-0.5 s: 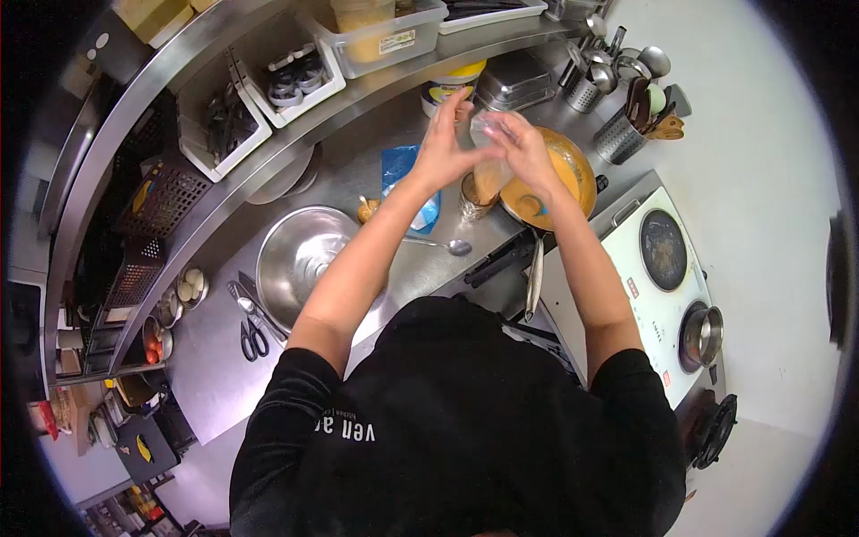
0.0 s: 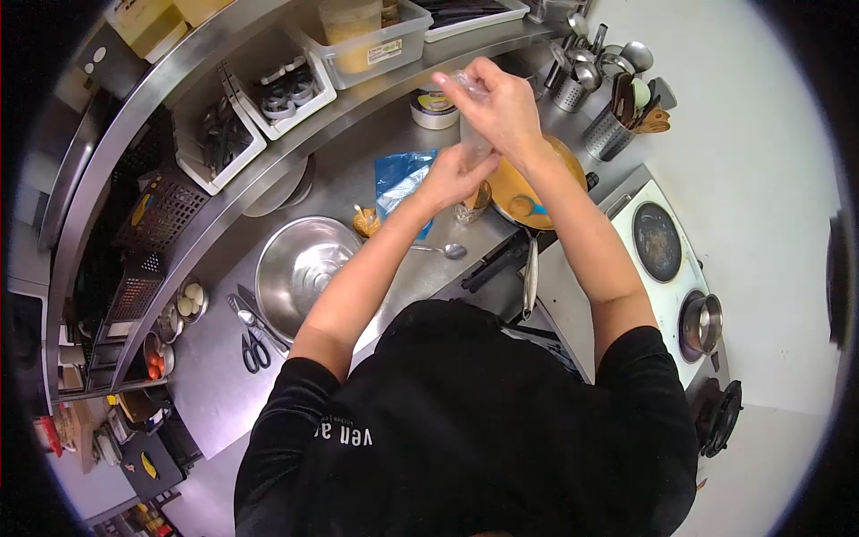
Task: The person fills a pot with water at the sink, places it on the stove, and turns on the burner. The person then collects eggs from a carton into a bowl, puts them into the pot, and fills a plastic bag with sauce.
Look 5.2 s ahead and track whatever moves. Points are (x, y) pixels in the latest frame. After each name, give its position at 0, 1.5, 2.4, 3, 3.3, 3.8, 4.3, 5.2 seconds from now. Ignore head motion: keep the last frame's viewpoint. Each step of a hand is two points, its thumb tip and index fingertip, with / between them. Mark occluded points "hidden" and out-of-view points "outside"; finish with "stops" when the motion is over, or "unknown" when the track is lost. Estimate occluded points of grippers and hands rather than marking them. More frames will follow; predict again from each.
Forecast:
clear plastic bag of orange sauce: (474, 150) (419, 222) (409, 195) (418, 245) (416, 267) (405, 271) (414, 290) (415, 293)
left hand: (499, 162)/(494, 155) (443, 180)/(444, 195) (415, 170)/(418, 169) (416, 251)/(419, 252) (410, 258)/(407, 251) (410, 277)/(401, 252) (406, 276)/(394, 266) (407, 279)/(400, 273)
right hand: (442, 84)/(467, 86) (453, 197)/(447, 159) (440, 195)/(431, 209) (424, 238)/(428, 246) (422, 269)/(428, 269) (414, 260)/(408, 262) (410, 281)/(405, 270) (413, 287)/(409, 281)

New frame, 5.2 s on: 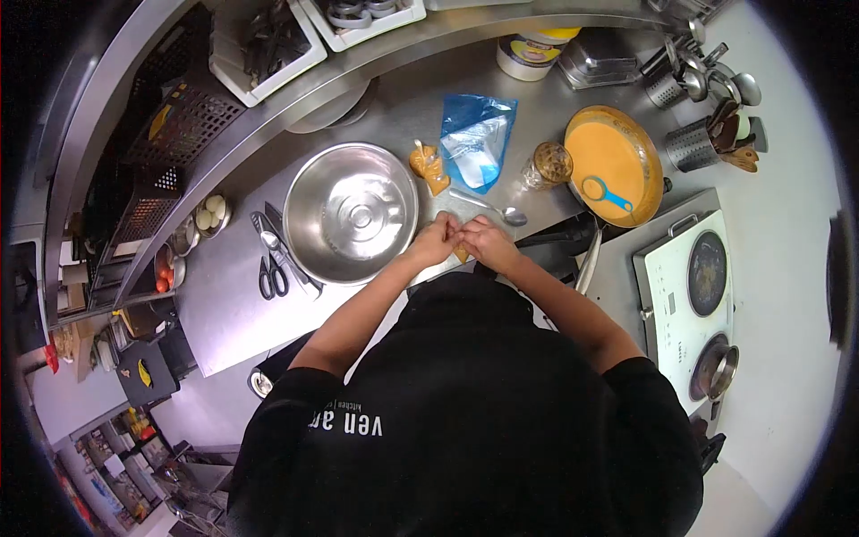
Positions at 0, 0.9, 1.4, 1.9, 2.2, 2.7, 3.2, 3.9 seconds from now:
clear plastic bag of orange sauce: (460, 250) (416, 187) (431, 197) (431, 190) (420, 192) (347, 222) (361, 206) (361, 206)
clear plastic bag of orange sauce: (428, 165) (428, 165) (430, 168) (408, 161) (332, 193) (334, 226) (346, 230) (346, 230)
left hand: (458, 236)/(452, 226) (422, 214)/(408, 183) (419, 156)/(420, 141) (395, 157)/(388, 152) (320, 192)/(322, 192) (336, 235)/(329, 220) (382, 239)/(366, 217) (479, 161)/(474, 151)
right hand: (463, 246)/(460, 238) (415, 187)/(414, 182) (428, 187)/(428, 183) (429, 183)/(430, 181) (419, 183)/(416, 180) (347, 211)/(340, 207) (480, 171)/(478, 171) (486, 156)/(487, 155)

